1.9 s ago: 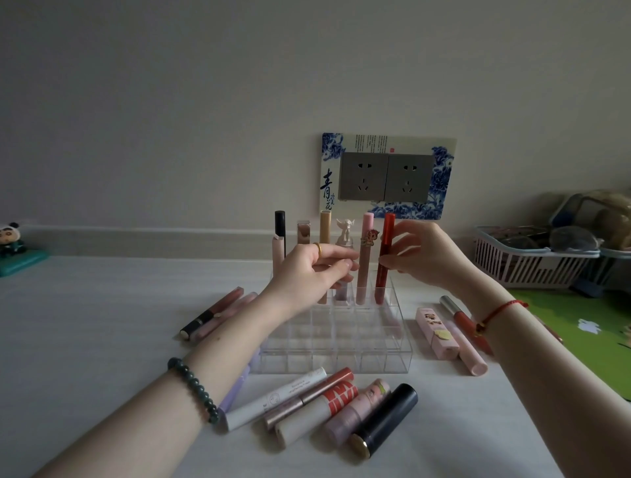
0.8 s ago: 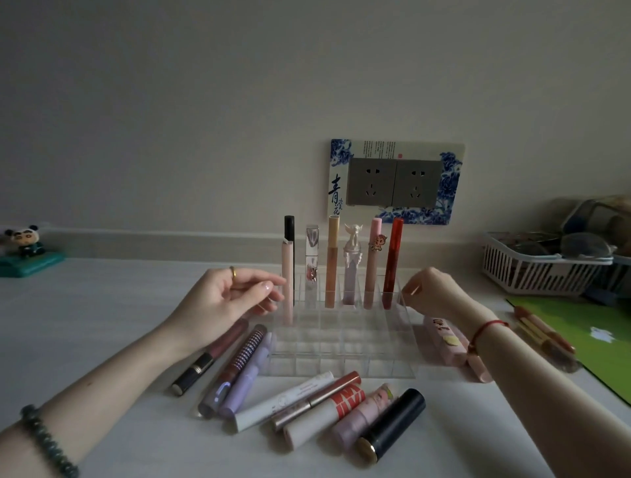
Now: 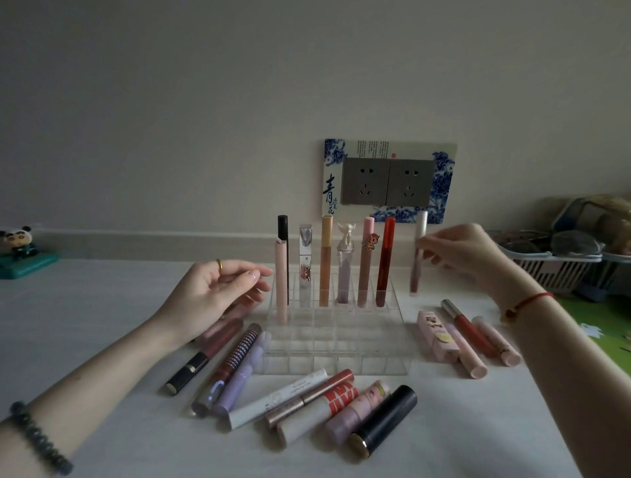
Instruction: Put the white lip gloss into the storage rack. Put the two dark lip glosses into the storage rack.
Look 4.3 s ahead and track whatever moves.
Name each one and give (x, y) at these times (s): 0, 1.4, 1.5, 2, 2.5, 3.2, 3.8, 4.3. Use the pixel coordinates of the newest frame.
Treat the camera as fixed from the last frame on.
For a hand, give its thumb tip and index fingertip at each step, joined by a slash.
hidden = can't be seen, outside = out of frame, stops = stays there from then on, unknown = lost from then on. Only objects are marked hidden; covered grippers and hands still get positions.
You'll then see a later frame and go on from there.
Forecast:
white lip gloss with pink base: (419, 251) (301, 277) (301, 279) (300, 279) (298, 280) (278, 290) stops
dark rose lip gloss with long black and gold cap: (204, 357) (204, 357) (204, 357) (204, 357) (204, 357) (204, 357) (193, 364) (211, 284)
left hand: (257, 275)/(276, 275) (295, 282)/(305, 254) (294, 283)/(304, 254) (292, 280)/(301, 251) (291, 278)/(297, 252) (209, 264)/(214, 250) (193, 329)/(207, 314) (198, 326)/(209, 316)
right hand: (415, 243)/(416, 251) (306, 274)/(302, 265) (305, 276)/(301, 267) (304, 273)/(300, 263) (309, 266)/(310, 253) (269, 272)/(259, 258) (193, 353)/(172, 347) (220, 278)/(202, 260)

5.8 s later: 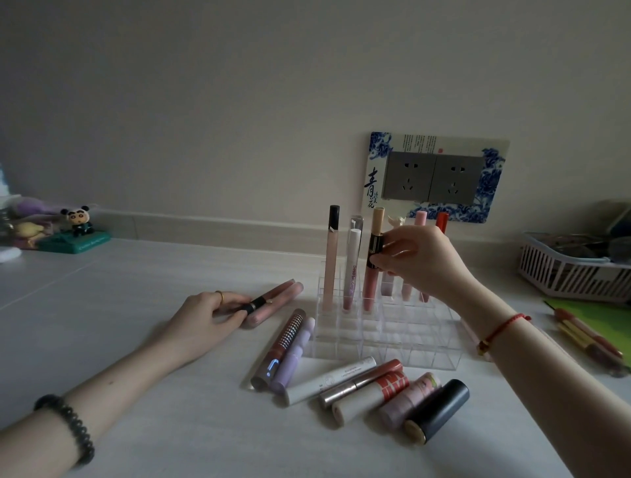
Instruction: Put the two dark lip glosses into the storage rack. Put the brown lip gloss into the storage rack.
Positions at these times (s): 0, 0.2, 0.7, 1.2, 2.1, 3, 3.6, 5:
dark rose lip gloss with long black and gold cap: (373, 270) (373, 270) (398, 262) stops
dark coral lip gloss with short black cap: (266, 298) (267, 298) (251, 271) (346, 247) (407, 259) (404, 276) (413, 292) (413, 292)
brown striped lip gloss with clear cap: (279, 349) (279, 349) (279, 349) (279, 349) (279, 349) (279, 349) (279, 349) (319, 269)
left hand: (243, 309)/(252, 295) (241, 313)/(249, 297) (231, 253)/(232, 235) (337, 201)/(346, 171) (391, 281)/(399, 255) (392, 297)/(410, 273) (302, 231)/(321, 222) (294, 258)/(301, 268)
right hand: (373, 257)/(370, 239) (376, 252)/(376, 234) (388, 205)/(387, 189) (339, 265)/(332, 246) (397, 267)/(394, 248) (388, 283)/(390, 267) (393, 239)/(389, 221) (323, 270)/(318, 257)

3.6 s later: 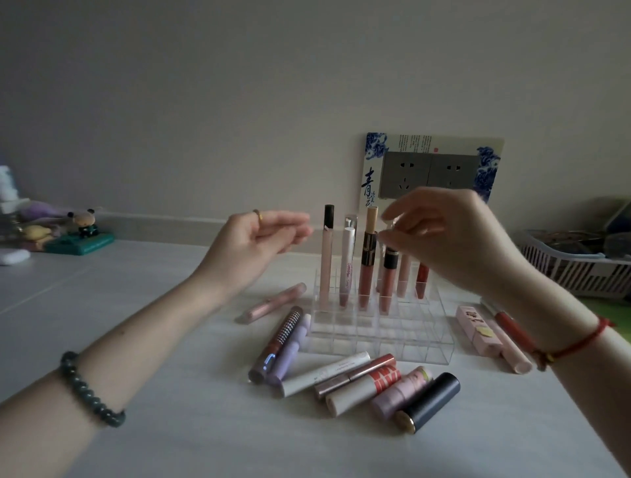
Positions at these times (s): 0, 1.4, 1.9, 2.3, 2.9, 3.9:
brown striped lip gloss with clear cap: (276, 344) (311, 265) (418, 237) (423, 253) (419, 270) (422, 280)
left hand: (296, 230)/(314, 220) (289, 256)/(296, 265) (416, 257)/(412, 239) (408, 280)/(425, 248) (414, 290)/(420, 260) (314, 249)/(323, 239)
right hand: (382, 236)/(378, 219) (316, 267)/(311, 254) (416, 228)/(411, 218) (417, 246)/(417, 235) (409, 265)/(410, 257) (479, 232)/(474, 218)

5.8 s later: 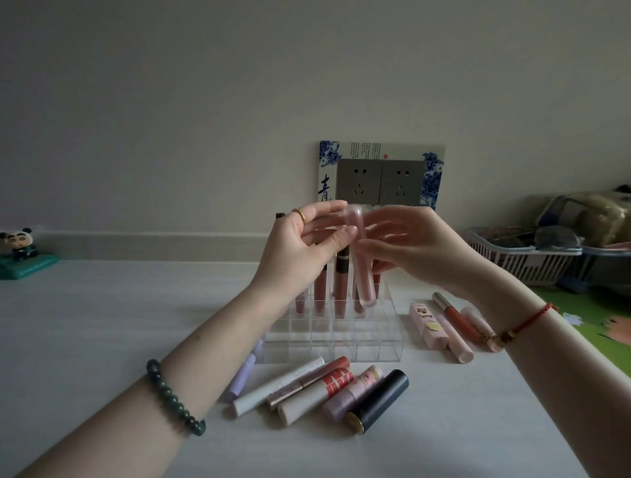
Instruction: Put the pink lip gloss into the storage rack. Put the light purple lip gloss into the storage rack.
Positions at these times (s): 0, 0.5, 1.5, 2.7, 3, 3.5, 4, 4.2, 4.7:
translucent pink lip gloss: (361, 255) (388, 254) (383, 277) stops
light purple lip gloss: (245, 372) (245, 372) (245, 372) (226, 384) (222, 321) (273, 271) (271, 292) (270, 297) (269, 299)
left hand: (357, 229)/(353, 201) (389, 281)/(388, 245) (383, 300)/(384, 264) (223, 343)/(237, 318) (217, 294)/(241, 305) (288, 277)/(284, 271) (287, 294)/(288, 289) (285, 297)/(286, 292) (284, 301)/(286, 291)
right hand: (355, 248)/(347, 230) (384, 250)/(385, 234) (381, 276)/(382, 256) (238, 369)/(220, 374) (229, 317)/(219, 303) (276, 261)/(278, 243) (280, 283)/(276, 269) (277, 289)/(274, 277) (278, 297)/(274, 282)

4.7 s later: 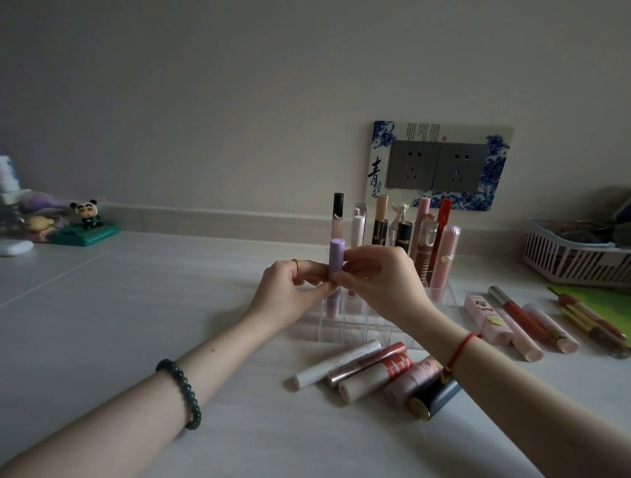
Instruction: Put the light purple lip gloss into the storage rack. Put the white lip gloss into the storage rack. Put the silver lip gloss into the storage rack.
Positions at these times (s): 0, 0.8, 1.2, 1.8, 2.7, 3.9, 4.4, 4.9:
slim all-white lip gloss: (338, 364) (335, 363) (330, 352) (363, 242) (359, 281) (369, 265) stops
silver and coral lip gloss: (367, 364) (367, 364) (367, 364) hidden hidden (367, 366) (368, 320) (388, 261)
left hand: (341, 282)/(343, 272) (330, 392)/(320, 360) (319, 366)/(322, 349) (362, 243)/(360, 222) (348, 300)/(354, 269) (346, 382)/(362, 352) (359, 317)/(369, 288) (374, 276)/(380, 250)
right hand: (336, 277)/(332, 262) (336, 354)/(314, 338) (331, 347)/(311, 335) (361, 250)/(357, 233) (354, 281)/(350, 271) (369, 355)/(351, 339) (365, 331)/(351, 312) (385, 269)/(382, 254)

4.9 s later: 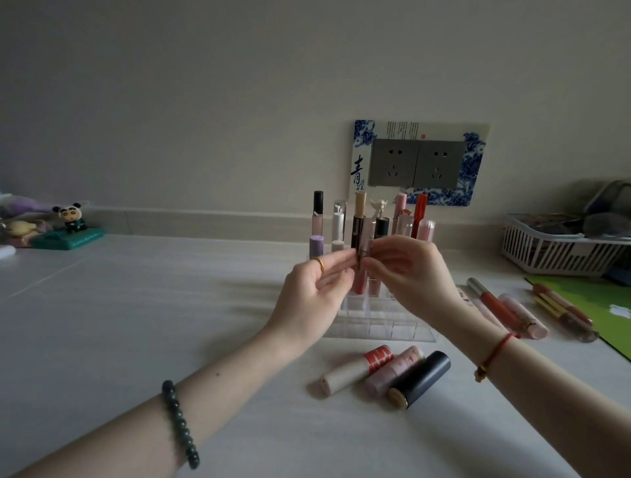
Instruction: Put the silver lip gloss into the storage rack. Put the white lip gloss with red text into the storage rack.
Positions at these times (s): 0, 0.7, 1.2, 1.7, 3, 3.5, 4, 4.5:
silver and coral lip gloss: (364, 255) (361, 280) (360, 282) (360, 282) (373, 291) stops
white lip gloss with red text: (357, 370) (357, 370) (357, 370) (357, 370) (354, 370) (356, 340) (360, 312) (385, 280)
left hand: (352, 270)/(357, 246) (353, 299)/(355, 270) (353, 299)/(355, 270) (354, 298)/(356, 269) (355, 393)/(324, 370) (354, 349)/(339, 337) (350, 311)/(342, 297) (369, 308)/(374, 292)
right hand: (362, 264)/(359, 249) (358, 282)/(354, 268) (356, 281)/(352, 269) (357, 283)/(353, 269) (354, 351)/(346, 341) (357, 351)/(343, 334) (362, 330)/(354, 300) (400, 280)/(399, 238)

